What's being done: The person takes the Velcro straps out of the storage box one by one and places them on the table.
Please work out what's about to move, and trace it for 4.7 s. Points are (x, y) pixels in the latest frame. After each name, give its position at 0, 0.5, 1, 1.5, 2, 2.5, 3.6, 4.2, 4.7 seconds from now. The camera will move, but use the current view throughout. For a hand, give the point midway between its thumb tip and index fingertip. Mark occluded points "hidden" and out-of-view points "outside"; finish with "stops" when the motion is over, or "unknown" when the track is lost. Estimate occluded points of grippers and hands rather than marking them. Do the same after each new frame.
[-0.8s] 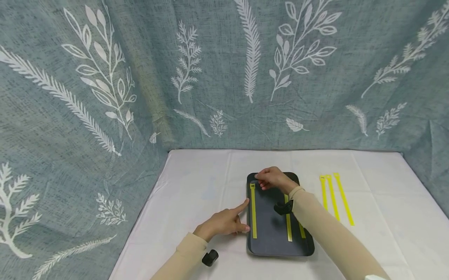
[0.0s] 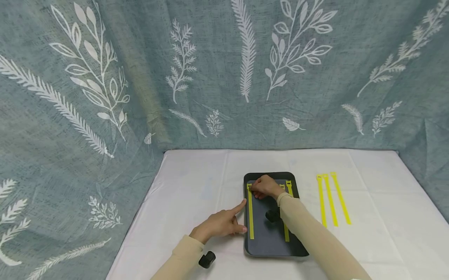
yellow Velcro strap: (250, 212) (251, 211) (254, 211) (259, 210) (254, 206) (249, 204) (262, 189) (269, 170) (282, 159)
right hand: (242, 188) (241, 189) (241, 189) (243, 188) (244, 185) (240, 183) (252, 166) (262, 148) (275, 137)

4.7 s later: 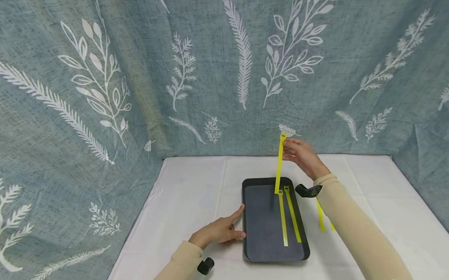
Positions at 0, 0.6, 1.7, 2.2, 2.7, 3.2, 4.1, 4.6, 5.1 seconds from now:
yellow Velcro strap: (279, 163) (311, 155) hidden (367, 177) (363, 189) (354, 196) hidden hidden (348, 201)
right hand: (272, 142) (303, 135) unknown

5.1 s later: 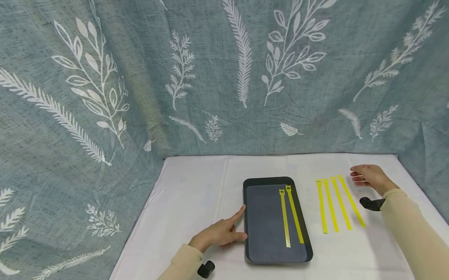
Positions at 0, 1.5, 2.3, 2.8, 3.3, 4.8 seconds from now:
right hand: (339, 168) (279, 163) (272, 192) (270, 197) (271, 197) (270, 201)

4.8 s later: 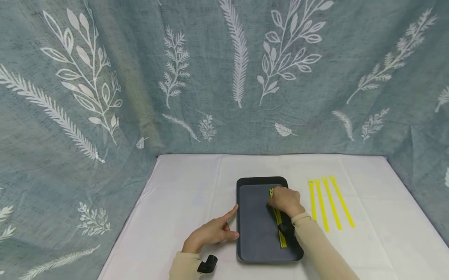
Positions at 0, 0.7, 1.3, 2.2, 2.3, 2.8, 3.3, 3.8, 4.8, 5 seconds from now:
yellow Velcro strap: (278, 219) (272, 213) (269, 200) (286, 175) (292, 173) (320, 171) (346, 169) (363, 178) (360, 200) (357, 201)
left hand: (230, 218) (229, 218) (229, 204) stops
right hand: (264, 201) (263, 197) (258, 184) (278, 161) (283, 160) (305, 153) (328, 151) (345, 159) (341, 182) (338, 182)

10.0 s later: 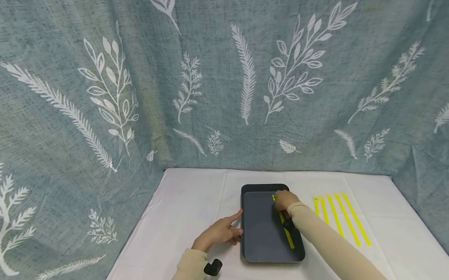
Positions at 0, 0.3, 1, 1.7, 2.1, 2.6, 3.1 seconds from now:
yellow Velcro strap: (283, 222) (282, 221) (280, 222) (269, 210) (271, 192) (278, 177) (296, 161)
right hand: (269, 205) (268, 205) (264, 208) (258, 200) (258, 182) (265, 166) (282, 151)

